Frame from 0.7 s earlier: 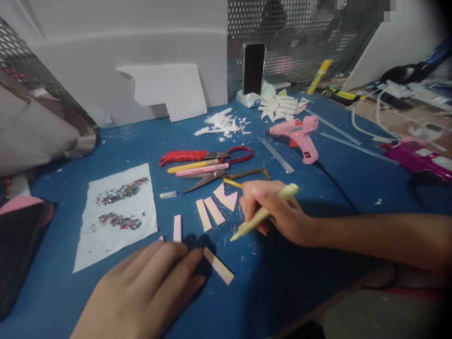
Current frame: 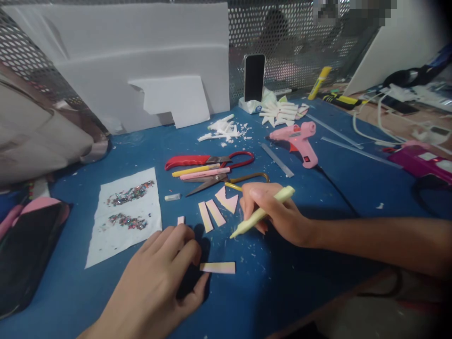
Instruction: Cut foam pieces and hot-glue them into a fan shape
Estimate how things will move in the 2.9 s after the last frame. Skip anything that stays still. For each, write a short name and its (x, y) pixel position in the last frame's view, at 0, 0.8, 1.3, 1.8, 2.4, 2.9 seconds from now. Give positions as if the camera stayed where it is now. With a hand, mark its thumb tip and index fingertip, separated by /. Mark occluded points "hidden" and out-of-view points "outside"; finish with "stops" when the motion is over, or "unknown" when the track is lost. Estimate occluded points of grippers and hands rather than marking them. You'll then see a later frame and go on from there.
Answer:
pale yellow highlighter pen: (263, 212) (264, 198) (263, 190) stops
pink and yellow foam strip: (218, 267) (223, 267) (229, 263) (195, 231) (196, 219) (196, 219)
pink foam strip: (181, 221) (181, 221) (181, 221) (181, 221) (181, 221) (180, 234)
left hand: (200, 267)/(195, 267) (216, 256)/(211, 262) (229, 294)/(244, 247) (202, 257)/(196, 216) (201, 244)/(189, 203) (184, 250)/(182, 217)
right hand: (250, 192)/(250, 223) (255, 177)/(250, 205) (256, 169)/(253, 195) (259, 170)/(254, 195) (257, 172)/(254, 198) (256, 173)/(251, 199)

